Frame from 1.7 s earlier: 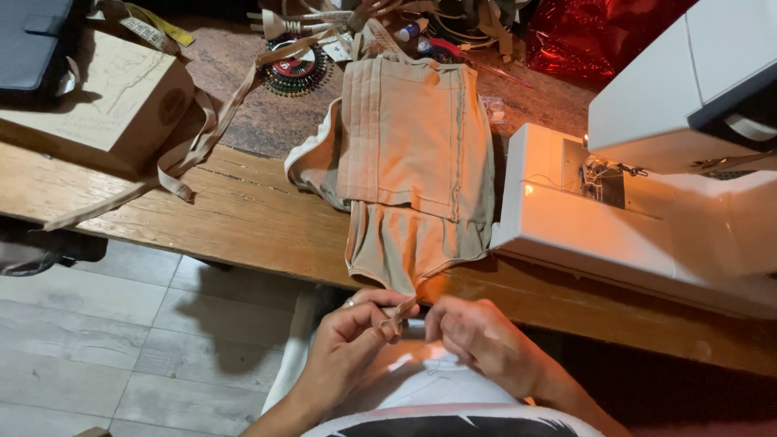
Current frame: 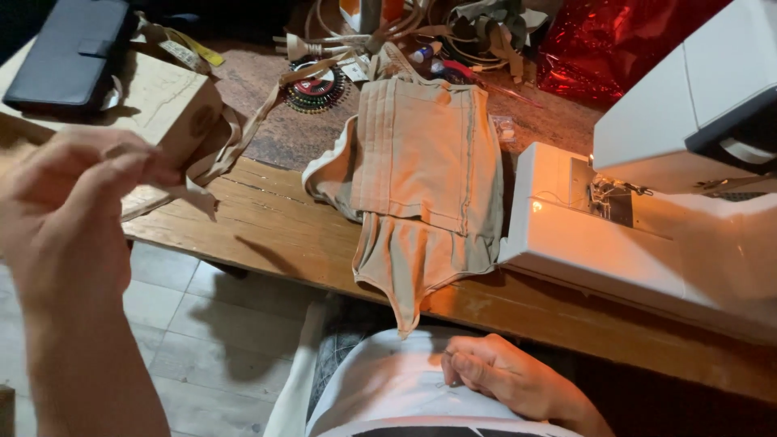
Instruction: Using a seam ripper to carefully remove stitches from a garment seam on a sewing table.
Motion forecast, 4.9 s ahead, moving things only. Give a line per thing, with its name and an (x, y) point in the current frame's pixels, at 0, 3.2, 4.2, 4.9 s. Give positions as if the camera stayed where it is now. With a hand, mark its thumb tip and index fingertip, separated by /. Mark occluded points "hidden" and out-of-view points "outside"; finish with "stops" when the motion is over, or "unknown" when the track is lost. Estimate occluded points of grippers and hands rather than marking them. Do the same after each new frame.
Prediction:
seam ripper: (452, 356) (492, 291) (481, 278) (493, 280)
right hand: (456, 354)/(452, 385) (473, 284)/(474, 264) (460, 271)/(469, 260) (473, 267)/(486, 259)

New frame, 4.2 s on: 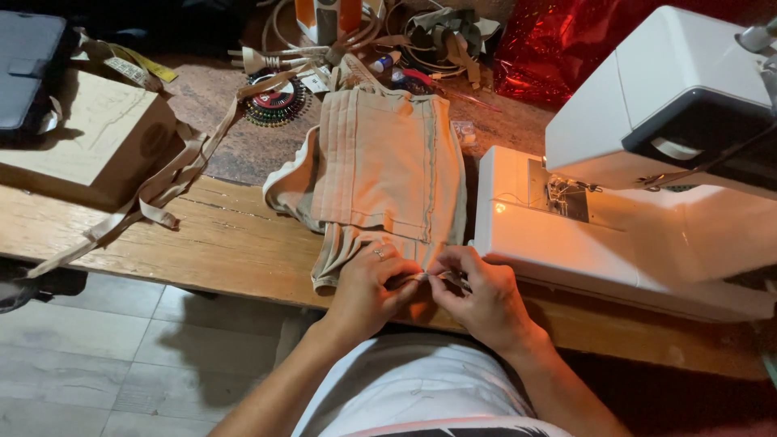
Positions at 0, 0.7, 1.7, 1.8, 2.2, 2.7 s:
seam ripper: (453, 280) (464, 281) (503, 300) (474, 289) (450, 267) (458, 272)
left hand: (421, 283)/(419, 275) (418, 278)/(413, 276) (406, 278)/(404, 273) (409, 277)/(411, 266) (407, 263)/(412, 268) (399, 248)/(400, 266)
right hand: (432, 275)/(440, 263) (444, 270)/(456, 261) (470, 304)/(469, 268) (443, 297)/(447, 262) (429, 260)/(433, 243) (428, 264)/(432, 246)

